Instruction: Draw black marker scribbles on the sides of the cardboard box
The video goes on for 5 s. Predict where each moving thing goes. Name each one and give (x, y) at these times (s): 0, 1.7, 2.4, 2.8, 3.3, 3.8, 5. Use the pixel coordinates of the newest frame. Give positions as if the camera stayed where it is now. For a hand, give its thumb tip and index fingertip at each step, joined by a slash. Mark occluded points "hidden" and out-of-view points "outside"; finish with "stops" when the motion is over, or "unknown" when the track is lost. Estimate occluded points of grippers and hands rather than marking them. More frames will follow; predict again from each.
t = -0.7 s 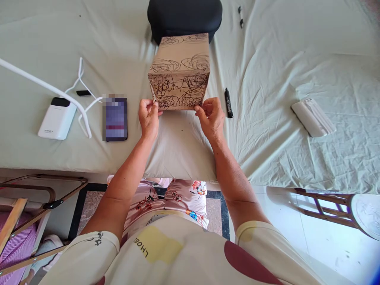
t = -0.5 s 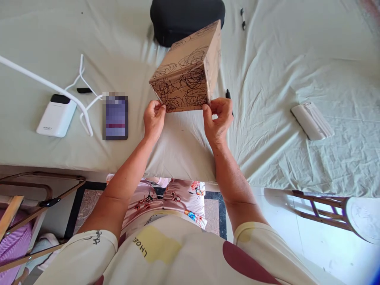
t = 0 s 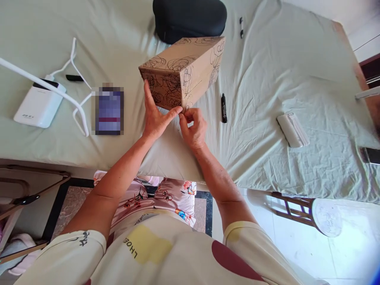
scribbled cardboard box: (182, 71) (193, 84) (190, 80) (187, 79) (183, 82) (181, 82) (181, 78)
right hand: (181, 114)/(184, 119) (221, 104)/(219, 113) (207, 109)/(209, 110) (201, 113)/(204, 113) (214, 104)/(218, 96) (212, 105)/(210, 100) (200, 108)/(200, 97)

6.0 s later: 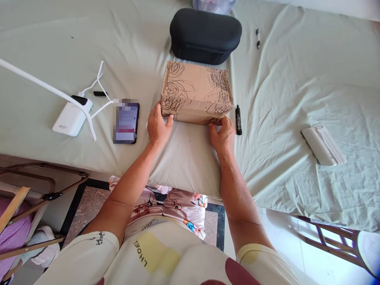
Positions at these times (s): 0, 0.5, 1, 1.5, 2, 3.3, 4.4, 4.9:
scribbled cardboard box: (197, 93) (199, 92) (198, 96) (202, 99) (202, 90) (199, 85) (198, 91) (190, 89)
left hand: (171, 114)/(161, 104) (185, 118)/(160, 96) (189, 119)/(156, 97) (168, 109)/(160, 105) (172, 110)/(163, 110) (182, 117)/(174, 96) (186, 121)/(191, 103) (197, 131)/(191, 105)
right hand: (211, 125)/(214, 125) (207, 121)/(235, 103) (197, 122)/(235, 101) (236, 122)/(256, 103) (209, 126)/(214, 120) (208, 124)/(225, 103) (210, 120)/(220, 102) (191, 132)/(190, 116)

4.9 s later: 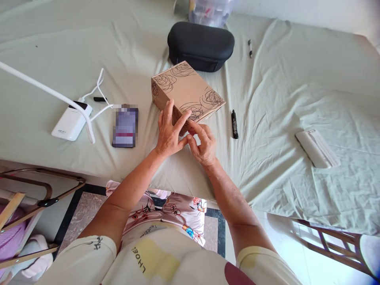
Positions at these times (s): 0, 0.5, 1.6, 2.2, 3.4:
scribbled cardboard box: (187, 94) (193, 96) (191, 93) (196, 94) (198, 70)
left hand: (194, 134)/(188, 110) (182, 125)/(189, 118) (183, 130)/(170, 114) (184, 121)/(169, 110) (174, 114)/(165, 99)
right hand: (188, 135)/(187, 120) (221, 120)/(226, 106) (189, 127)/(205, 125) (214, 122)/(212, 123) (199, 123)/(208, 106)

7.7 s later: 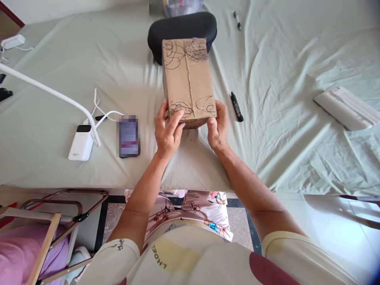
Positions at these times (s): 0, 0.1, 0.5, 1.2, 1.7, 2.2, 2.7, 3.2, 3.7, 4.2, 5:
scribbled cardboard box: (189, 82) (193, 75) (189, 79) (190, 81) (194, 79) (193, 82) (185, 89) (191, 94) (190, 93) stops
left hand: (183, 122)/(182, 112) (186, 125)/(191, 115) (184, 128)/(182, 110) (182, 124)/(182, 110) (182, 123)/(175, 104) (175, 119)/(170, 107) (172, 119)/(180, 107) (172, 120)/(180, 109) (173, 119)/(173, 106) (172, 119)/(174, 107) (176, 119)/(172, 105)
right hand: (211, 118)/(206, 103) (219, 117)/(219, 92) (218, 113)/(219, 90) (204, 120)/(209, 104) (212, 115)/(212, 101) (224, 106)/(221, 100) (203, 117)/(208, 110) (206, 113)/(212, 101) (207, 113)/(211, 99) (209, 112)/(211, 100) (230, 116)/(229, 106)

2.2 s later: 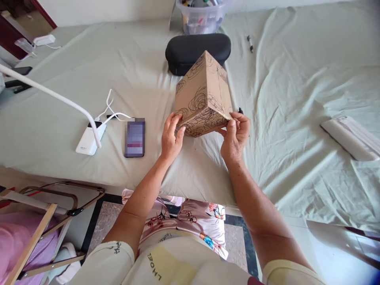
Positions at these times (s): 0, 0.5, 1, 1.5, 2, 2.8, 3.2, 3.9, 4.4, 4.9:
scribbled cardboard box: (204, 95) (194, 100) (198, 106) (197, 106) (198, 107) (194, 107) (195, 104) (196, 104) stops
thick black marker: (241, 112) (241, 112) (241, 112) (241, 112) (241, 112) (238, 120) (251, 111) (206, 137) (194, 144) (225, 127)
left hand: (183, 127)/(179, 115) (180, 127)/(189, 116) (179, 128)/(188, 118) (181, 127)/(182, 115) (180, 126)/(183, 116) (183, 127)/(181, 114) (182, 124)/(181, 110) (184, 124)/(178, 106) (182, 124)/(178, 107) (180, 125)/(174, 107)
right hand: (231, 121)/(229, 115) (209, 129)/(215, 123) (213, 125)/(220, 114) (214, 126)/(219, 113) (216, 125)/(219, 114) (235, 131)/(235, 121) (236, 120)/(247, 108) (200, 142)/(198, 133) (190, 142)/(188, 139) (222, 135)/(218, 121)

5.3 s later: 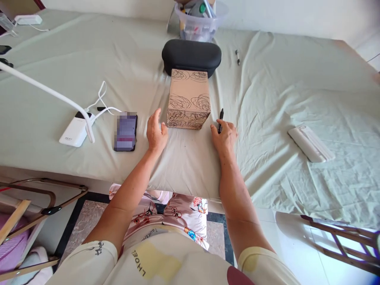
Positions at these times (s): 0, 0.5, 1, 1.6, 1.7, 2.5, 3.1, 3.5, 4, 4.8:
scribbled cardboard box: (189, 99) (189, 99) (189, 99) (189, 99) (189, 99) (189, 99) (189, 99) (186, 100) (179, 93) (181, 100)
thick black marker: (220, 121) (219, 122) (218, 119) (220, 132) (220, 132) (220, 132) (220, 132) (220, 132) (220, 132) hidden
smartphone with lit screen: (125, 132) (125, 132) (132, 131) (163, 133) (173, 131) (145, 127) (125, 134) (122, 137) stops
left hand: (163, 121)/(159, 108) (126, 131)/(114, 125) (139, 142)/(120, 135) (174, 151)/(154, 140) (183, 149)/(162, 138) (156, 142)/(135, 132) (134, 144)/(116, 135) (167, 129)/(169, 119) (167, 118)/(169, 111) (181, 128)/(179, 113)
right hand: (212, 126)/(216, 120) (218, 128)/(219, 114) (214, 125)/(214, 120) (184, 161)/(175, 144) (177, 172)/(169, 159) (180, 148)/(177, 141) (197, 126)/(206, 107) (199, 127)/(204, 110) (212, 123)/(210, 118) (202, 133)/(209, 115)

